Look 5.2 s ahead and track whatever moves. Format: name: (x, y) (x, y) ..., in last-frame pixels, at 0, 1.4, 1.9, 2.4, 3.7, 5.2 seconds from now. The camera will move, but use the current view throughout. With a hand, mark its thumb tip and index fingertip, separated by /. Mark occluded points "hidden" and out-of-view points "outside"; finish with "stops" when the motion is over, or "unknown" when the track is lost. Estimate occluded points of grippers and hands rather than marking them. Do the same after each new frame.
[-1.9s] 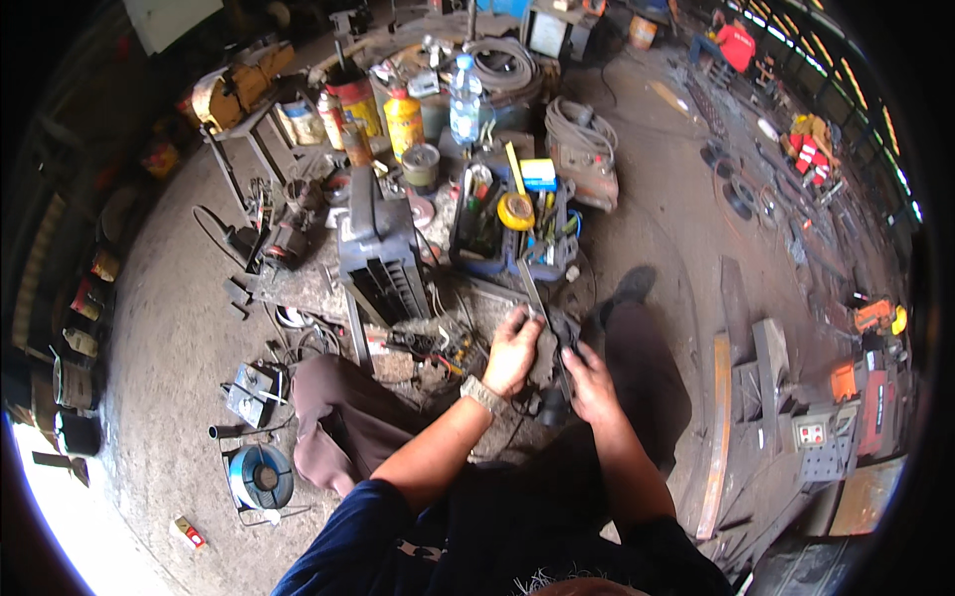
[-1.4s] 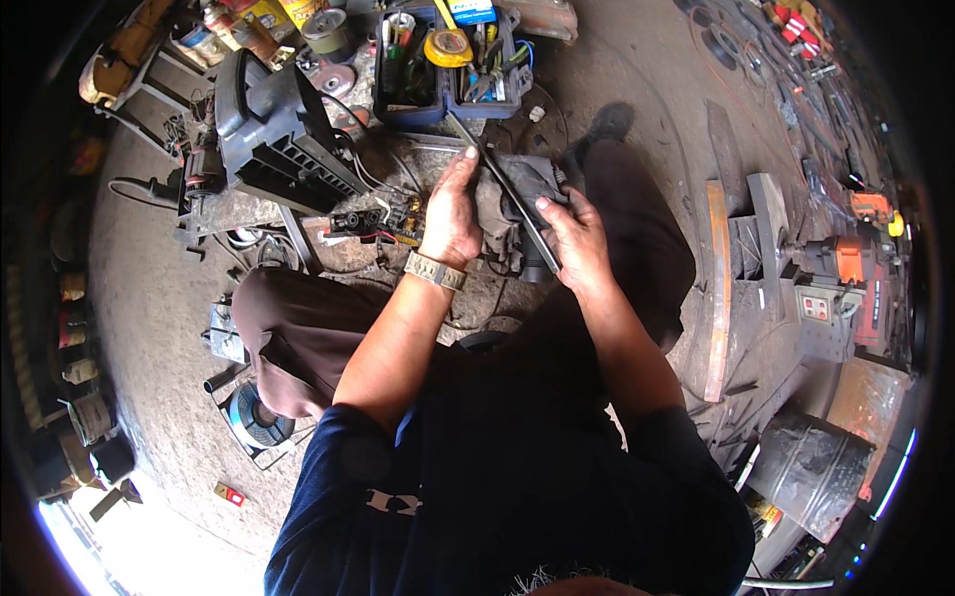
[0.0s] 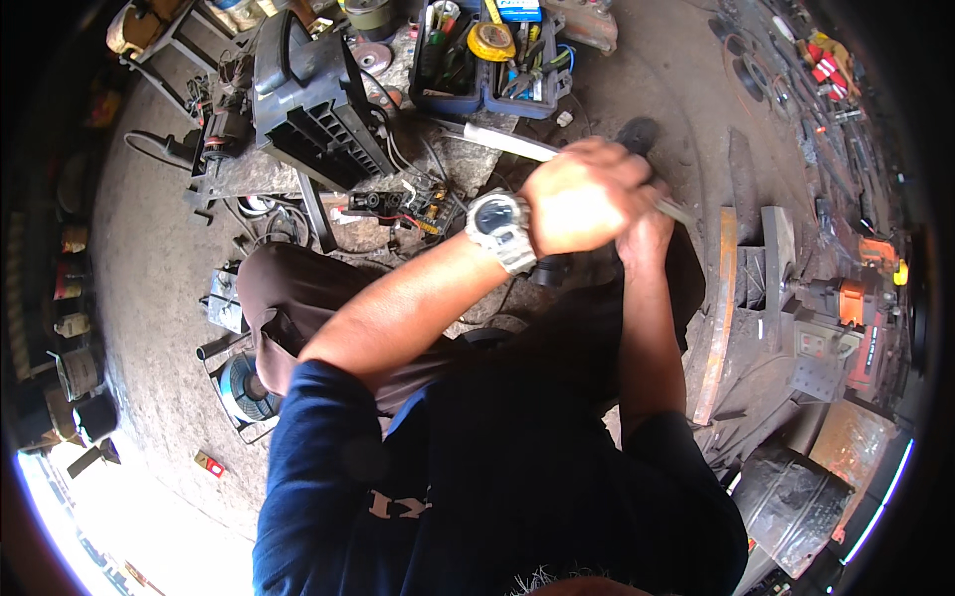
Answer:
long thin metal strip: (575, 164) (536, 192) (522, 163) (511, 163) (478, 205) (503, 154)
dark gray rag: hidden (573, 181) (552, 157) (544, 147) (507, 168) (528, 199)
left hand: (630, 205)/(655, 185) (542, 191)/(539, 168) (528, 169)/(529, 145) (521, 161)/(521, 140) (476, 142)/(496, 146) (491, 72)/(510, 70)
right hand: (638, 178)/(637, 168) (561, 177)/(574, 163) (542, 157)/(557, 143) (535, 149)/(546, 134) (499, 173)/(510, 151) (513, 201)/(519, 178)

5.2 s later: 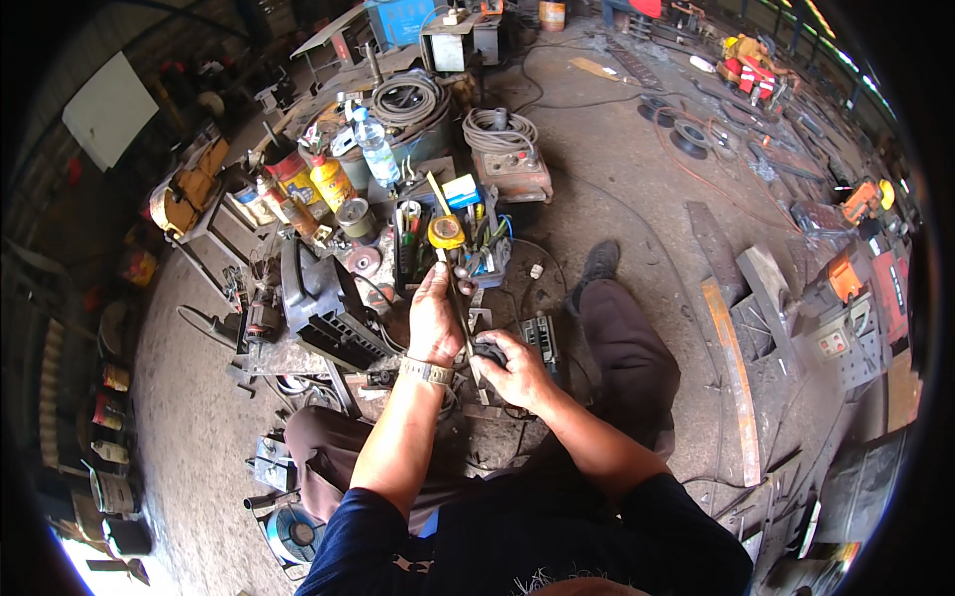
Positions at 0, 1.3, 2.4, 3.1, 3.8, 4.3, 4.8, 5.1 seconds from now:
long thin metal strip: (464, 325) (468, 318) (452, 307) (452, 297) (488, 321) (477, 338) (486, 357) (484, 357)
dark gray rag: (489, 353) (491, 325) (486, 353) (493, 378) (507, 370) (512, 358) (502, 352) (501, 350)
left hand: (440, 265)/(454, 259) (456, 252)/(471, 245) (426, 245)/(440, 232) (422, 234)/(434, 219) (491, 291)/(498, 274) (459, 292)/(476, 285) (454, 303)/(476, 291) (448, 304)/(469, 292)
right hand: (478, 358)/(480, 339) (484, 332)/(486, 308) (482, 363)/(484, 340) (490, 384)/(491, 365) (499, 370)/(502, 348) (507, 344)/(510, 327) (494, 345)/(495, 322) (494, 354)/(497, 325)

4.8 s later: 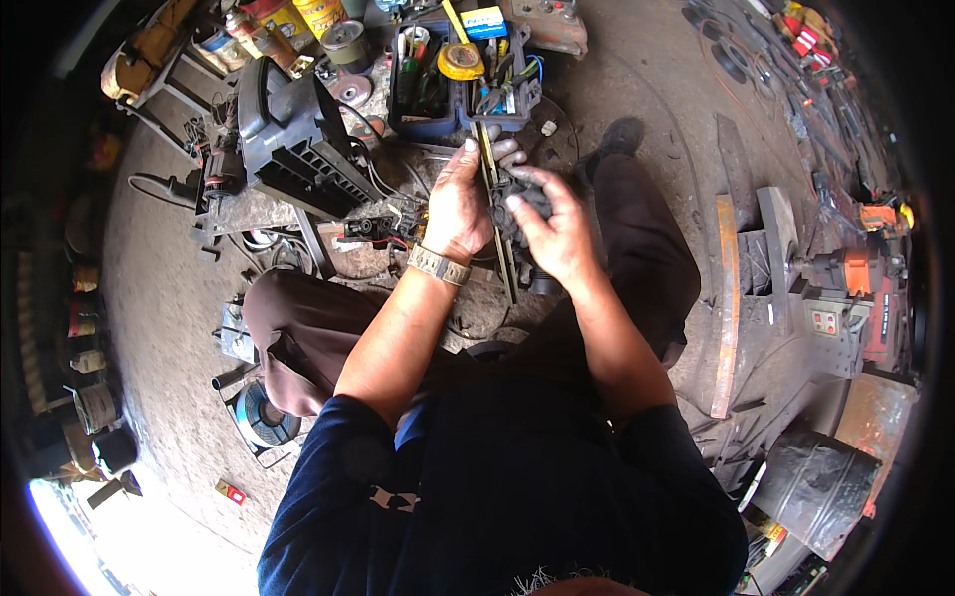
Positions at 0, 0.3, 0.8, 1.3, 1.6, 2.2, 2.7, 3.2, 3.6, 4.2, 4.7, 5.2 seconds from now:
long thin metal strip: (497, 213) (493, 213) (499, 215) (512, 200) (526, 177) (528, 189) (534, 189) (517, 172) (524, 175) (522, 170) (514, 163) (517, 161)
dark gray rag: (521, 210) (519, 208) (516, 176) (545, 174) (557, 166) (556, 166) (592, 148) (573, 154) (579, 147) (550, 160) (539, 155) (532, 184)
left hand: (465, 142)/(494, 131) (455, 142)/(484, 131) (471, 146)/(495, 134) (495, 163)/(509, 164) (521, 208)/(513, 208) (513, 207)/(503, 211) (507, 218)/(495, 225) (495, 208)/(486, 213) (505, 218)/(498, 205) (509, 222)/(501, 200) (505, 215)/(494, 194) (504, 220)/(498, 193)
right hand: (513, 200)/(518, 172) (509, 212)/(518, 176) (502, 177)/(516, 159) (524, 173)/(543, 160) (539, 162)/(564, 148) (542, 158)/(571, 133) (596, 127)/(602, 123) (574, 134)/(586, 127) (580, 127)/(593, 124) (551, 143)/(556, 128) (530, 137)/(532, 128) (510, 174)/(522, 165)

